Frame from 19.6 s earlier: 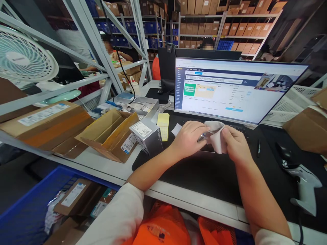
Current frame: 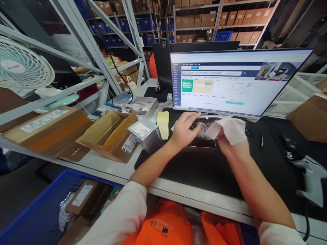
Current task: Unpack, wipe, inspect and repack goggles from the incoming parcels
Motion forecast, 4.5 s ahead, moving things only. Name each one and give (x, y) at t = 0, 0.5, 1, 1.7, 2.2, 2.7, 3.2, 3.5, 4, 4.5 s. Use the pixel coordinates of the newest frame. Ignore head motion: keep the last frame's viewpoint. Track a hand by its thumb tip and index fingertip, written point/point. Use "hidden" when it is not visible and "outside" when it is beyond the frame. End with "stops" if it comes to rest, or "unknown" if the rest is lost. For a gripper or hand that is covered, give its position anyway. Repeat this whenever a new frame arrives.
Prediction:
clear glasses with grey arms: (203, 121) (165, 103) (163, 102) (173, 108) (172, 108) (204, 122) (203, 122) (207, 128) (202, 121) (186, 111)
light grey cleaning cloth: (228, 130) (247, 143) (239, 145) stops
small white protective paper: hidden hidden hidden hidden hidden (218, 119) (210, 122) (214, 121) (220, 120) (249, 123)
left hand: (199, 122)/(201, 113) (165, 102)/(165, 97) (171, 104)/(170, 98) (179, 109)/(178, 99) (178, 109)/(176, 99) (205, 122)/(209, 121) (203, 121)/(207, 117) (209, 131)/(212, 122) (203, 123)/(204, 114) (186, 113)/(179, 101)
right hand: (229, 120)/(227, 118) (248, 129)/(258, 128) (193, 133)/(189, 130) (192, 136)/(194, 135) (192, 132)/(194, 136) (219, 116)/(224, 109) (211, 126)/(208, 120) (212, 125)/(204, 123) (220, 117)/(219, 121) (249, 119)/(247, 120)

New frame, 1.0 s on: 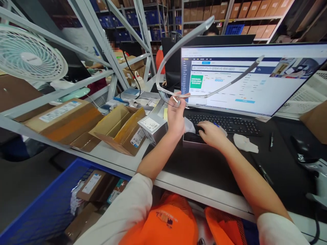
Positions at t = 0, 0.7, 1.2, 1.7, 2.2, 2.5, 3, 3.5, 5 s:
clear glasses with grey arms: (175, 97) (185, 103) (184, 103) (216, 119) (214, 119) (218, 125) (213, 118) (198, 107) (210, 121)
small white protective paper: hidden hidden hidden (230, 116) (221, 119) (225, 119) (232, 118) (264, 122) (257, 120)
left hand: (184, 100)/(182, 94) (192, 104)/(191, 95) (191, 105)/(188, 95) (218, 119)/(220, 119) (215, 117)/(218, 114) (220, 128)/(223, 119) (215, 119)/(215, 111) (199, 108)/(192, 97) (208, 118)/(206, 105)
right hand: (201, 130)/(197, 127) (199, 133)/(201, 132) (200, 129)/(202, 133) (231, 114)/(236, 107) (222, 123)/(219, 117) (224, 123)/(215, 120) (232, 115)/(230, 119) (264, 118)/(261, 118) (259, 118)/(253, 118)

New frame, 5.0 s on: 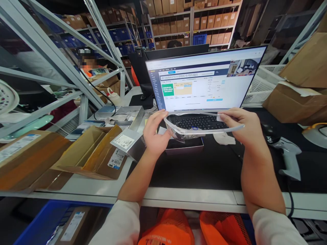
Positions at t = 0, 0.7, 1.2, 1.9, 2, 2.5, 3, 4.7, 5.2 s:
clear glasses with grey arms: (179, 127) (173, 117) (182, 118) (150, 107) (152, 108) (173, 122) (177, 136) (172, 117) (195, 135)
small white protective paper: (220, 118) (199, 112) (190, 119) (148, 101) (151, 102) hidden hidden (172, 109) (201, 126)
translucent white sleeve bag: hidden hidden hidden (162, 136) (165, 131) (185, 130) (188, 140) (230, 145) (202, 162)
left hand: (176, 126)/(169, 114) (173, 116)/(174, 116) (185, 125)/(181, 118) (152, 109)/(150, 107) (153, 111)/(152, 109) (178, 130)/(180, 125) (181, 144)/(183, 133) (176, 123)/(176, 118) (197, 140)/(194, 132)
right hand: (220, 116)/(217, 116) (196, 123)/(195, 118) (213, 113)/(207, 108) (168, 134)/(169, 133) (170, 125)/(171, 129) (193, 118)/(194, 116) (192, 132)/(199, 136) (245, 145)/(248, 149) (212, 144)/(220, 153)

